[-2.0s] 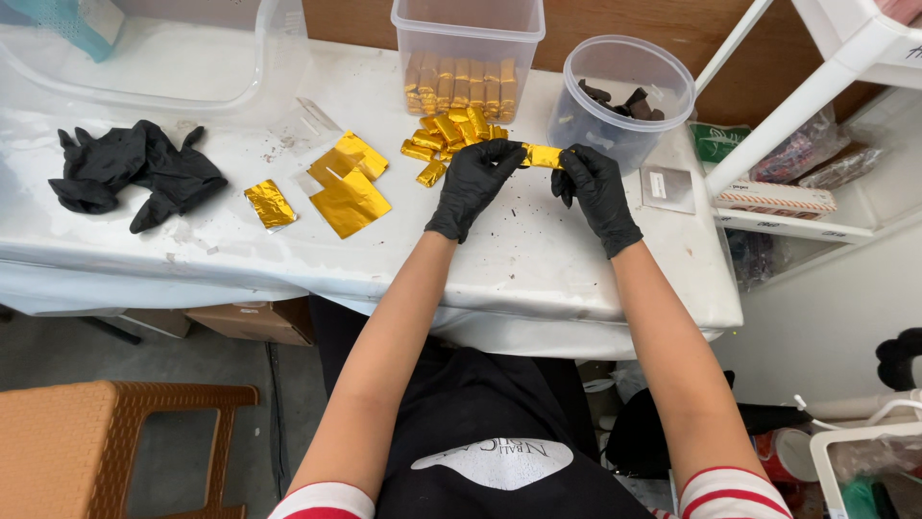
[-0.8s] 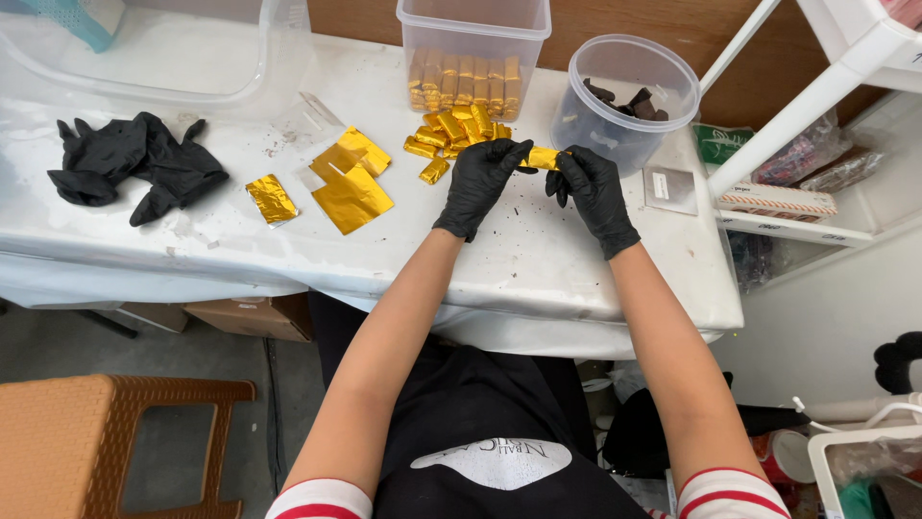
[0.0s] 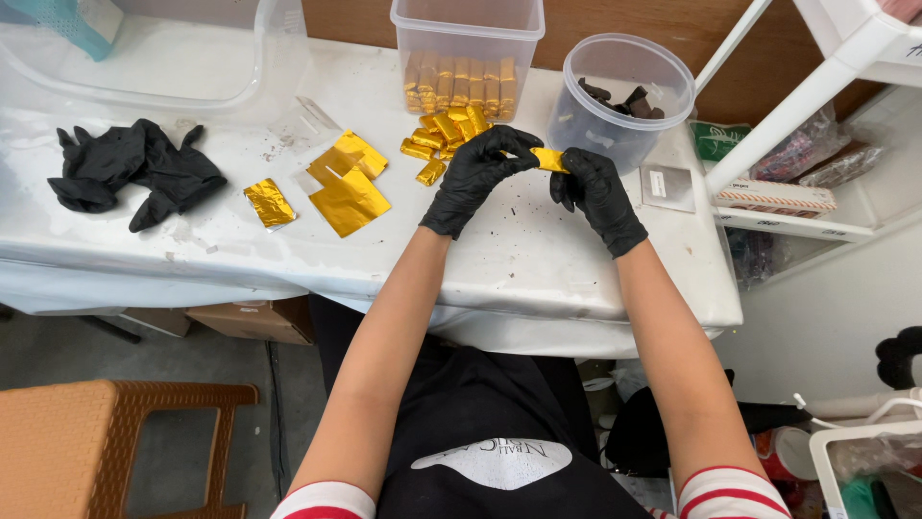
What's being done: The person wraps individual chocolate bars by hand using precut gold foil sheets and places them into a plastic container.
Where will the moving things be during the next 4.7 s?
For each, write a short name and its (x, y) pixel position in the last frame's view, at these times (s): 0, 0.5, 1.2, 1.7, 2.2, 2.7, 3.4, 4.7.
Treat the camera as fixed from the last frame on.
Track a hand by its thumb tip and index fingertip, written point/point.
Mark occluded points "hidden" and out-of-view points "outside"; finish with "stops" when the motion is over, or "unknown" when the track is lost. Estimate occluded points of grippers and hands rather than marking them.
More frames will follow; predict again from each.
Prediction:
left hand: (535, 159)/(536, 146) (547, 145)/(559, 131) (530, 153)/(520, 134) (557, 163)/(543, 114) (572, 182)/(573, 126) (529, 164)/(527, 149) (519, 156)/(524, 160) (539, 179)/(532, 145)
right hand: (565, 156)/(554, 169) (562, 151)/(549, 164) (536, 162)/(528, 176) (551, 163)/(541, 169) (563, 156)/(553, 150) (541, 166)/(537, 182) (536, 166)/(539, 181) (548, 161)/(550, 155)

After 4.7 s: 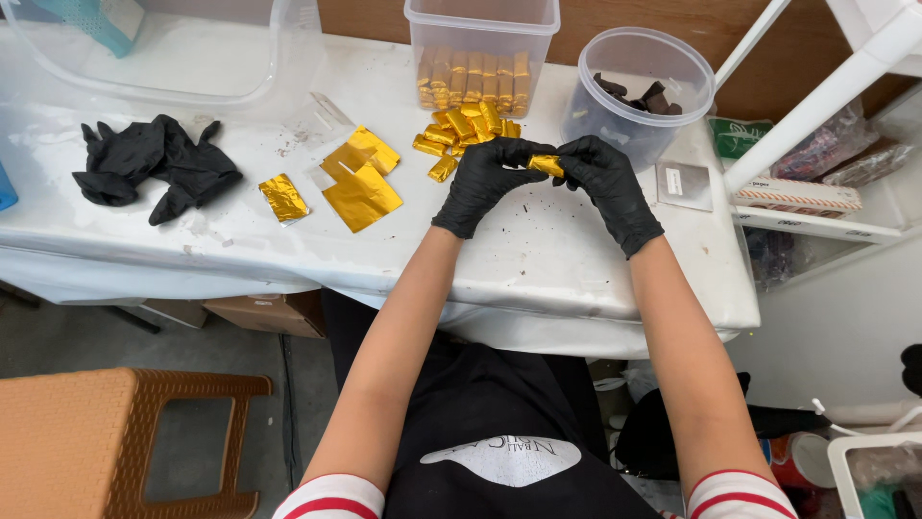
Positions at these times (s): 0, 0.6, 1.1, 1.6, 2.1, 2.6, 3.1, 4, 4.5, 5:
gold-wrapped chocolate bar: (547, 164) (494, 98) (485, 106) (476, 114) stops
gold foil sheet: (362, 153) (362, 153) (362, 153) (339, 152) (350, 156) (359, 160) (359, 157) (450, 91) (514, 179) (555, 177)
gold foil sheet: hidden hidden hidden hidden (364, 160) (369, 165) (369, 166) (344, 162) (352, 175) (352, 175)
left hand: (549, 176)/(541, 141) (417, 143)/(406, 123) (329, 154)/(331, 141) (330, 152)/(315, 140) (355, 163)/(324, 150) (357, 163)/(334, 154) (353, 161)/(331, 155) (339, 158)/(296, 127) (507, 166)/(506, 166) (539, 149)/(535, 136)
right hand: (558, 158)/(560, 151) (502, 93)/(513, 96) (426, 120)/(430, 111) (380, 169)/(384, 160) (361, 160)/(373, 140) (380, 144)/(389, 153) (381, 134)/(392, 109) (461, 83)/(478, 79) (529, 211)/(528, 186) (562, 195)/(571, 166)

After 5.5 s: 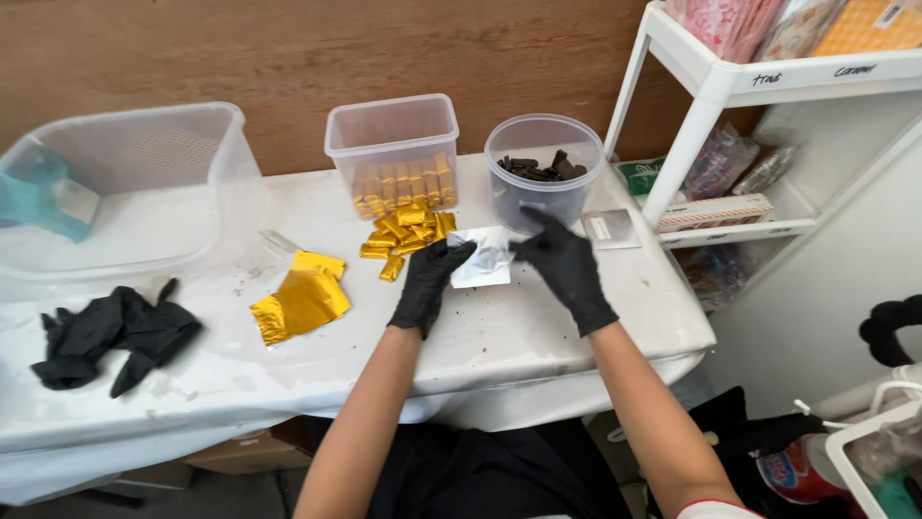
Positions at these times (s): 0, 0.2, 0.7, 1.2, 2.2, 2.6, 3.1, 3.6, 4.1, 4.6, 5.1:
gold foil sheet: (481, 257) (481, 254) (495, 260) (494, 254) (472, 251) (473, 255) (475, 258) (479, 268) (474, 277) stops
dark chocolate bar: hidden hidden hidden hidden (492, 237) (475, 252) (476, 257) (478, 263) (475, 276) hidden hidden
left hand: (483, 243)/(475, 238) (489, 240)/(480, 239) (497, 247)/(491, 239) (496, 240)/(493, 236) (455, 235)/(456, 237) (461, 232)/(468, 236) (481, 258)/(474, 246) (483, 270)/(480, 255) (473, 275)/(471, 265) (472, 272)/(468, 260) (467, 266)/(468, 263)
right hand: (516, 250)/(523, 210) (547, 157)/(545, 138) (555, 152)/(556, 143) (549, 163)/(551, 153) (505, 235)/(509, 219) (480, 249)/(489, 233) (488, 249)/(500, 230) (493, 257)/(503, 251) (479, 273)/(484, 260) (486, 268)/(491, 257) (493, 258)/(492, 258)

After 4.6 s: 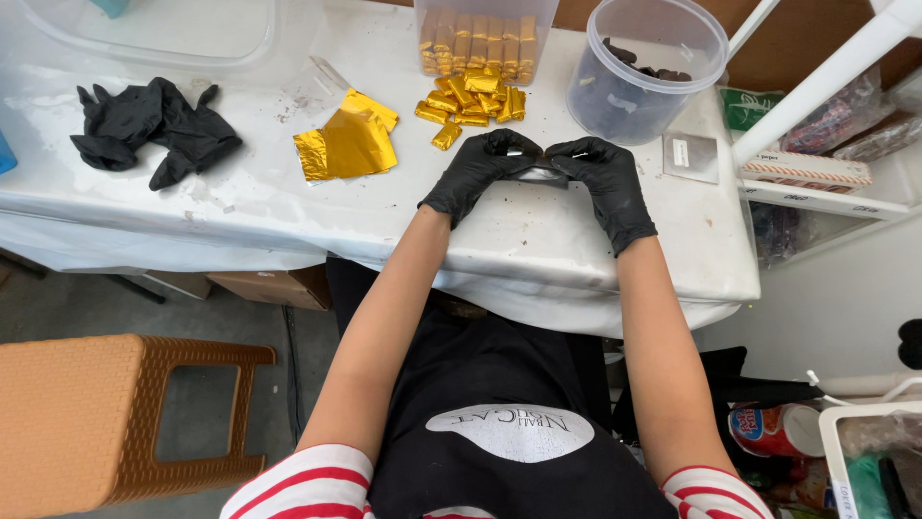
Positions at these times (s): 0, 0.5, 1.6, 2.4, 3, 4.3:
right hand: (551, 159)/(559, 149) (563, 150)/(561, 150) (550, 159)/(557, 129) (547, 165)/(551, 148) (550, 163)/(554, 146) (544, 167)/(548, 156)

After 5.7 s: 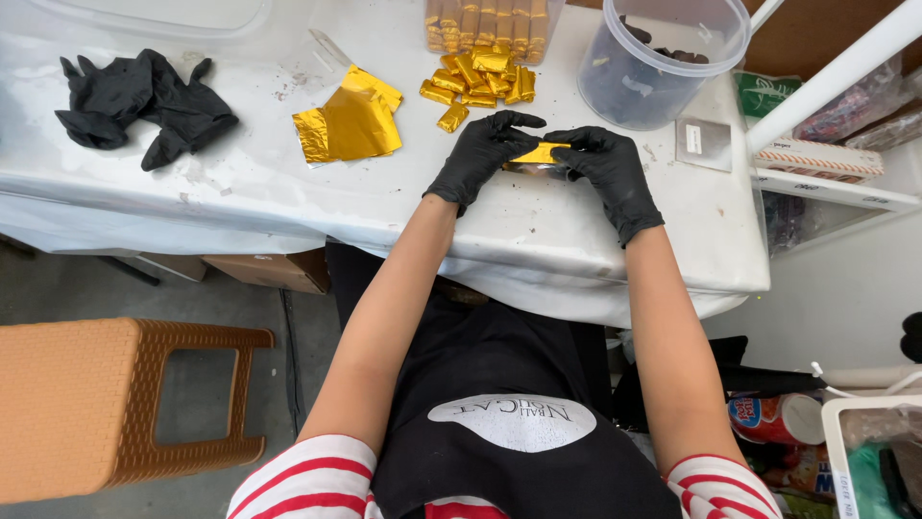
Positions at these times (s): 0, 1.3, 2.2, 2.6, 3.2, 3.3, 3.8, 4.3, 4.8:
gold foil sheet: (536, 157) (549, 157) (542, 162) (543, 148) (562, 127) (545, 129) (549, 122) (548, 130) (549, 131)
left hand: (541, 144)/(541, 122) (538, 161)/(542, 138) (545, 156)/(543, 136) (545, 157)/(540, 131) (547, 136)/(533, 92) (540, 109)/(536, 101) (545, 129)/(538, 112) stops
right hand: (550, 149)/(558, 135) (557, 163)/(562, 140) (549, 160)/(554, 143) (588, 121)/(577, 114) (568, 140)/(587, 120) (559, 148)/(575, 127) (600, 112)/(607, 98) (572, 130)/(572, 137) (555, 152)/(569, 152)

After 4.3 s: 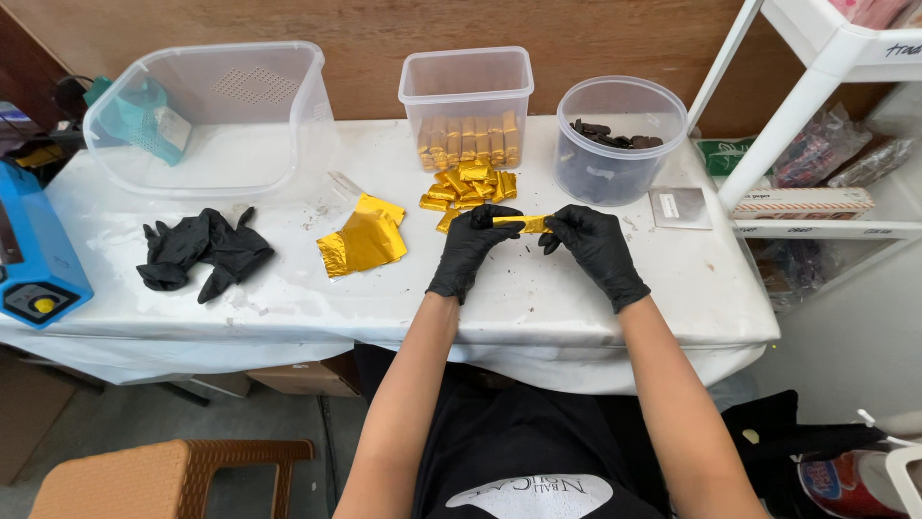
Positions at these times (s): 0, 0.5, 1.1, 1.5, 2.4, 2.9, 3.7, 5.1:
left hand: (520, 227)/(513, 211) (520, 227)/(514, 211) (526, 228)/(519, 213) (517, 209)/(519, 221) (527, 213)/(523, 216) (526, 213)/(521, 216) (532, 217)/(528, 221) (533, 219)/(529, 224)
right hand: (543, 221)/(544, 226) (532, 241)/(545, 239) (538, 223)/(540, 233) (540, 216)/(544, 233) (549, 216)/(553, 223) stops

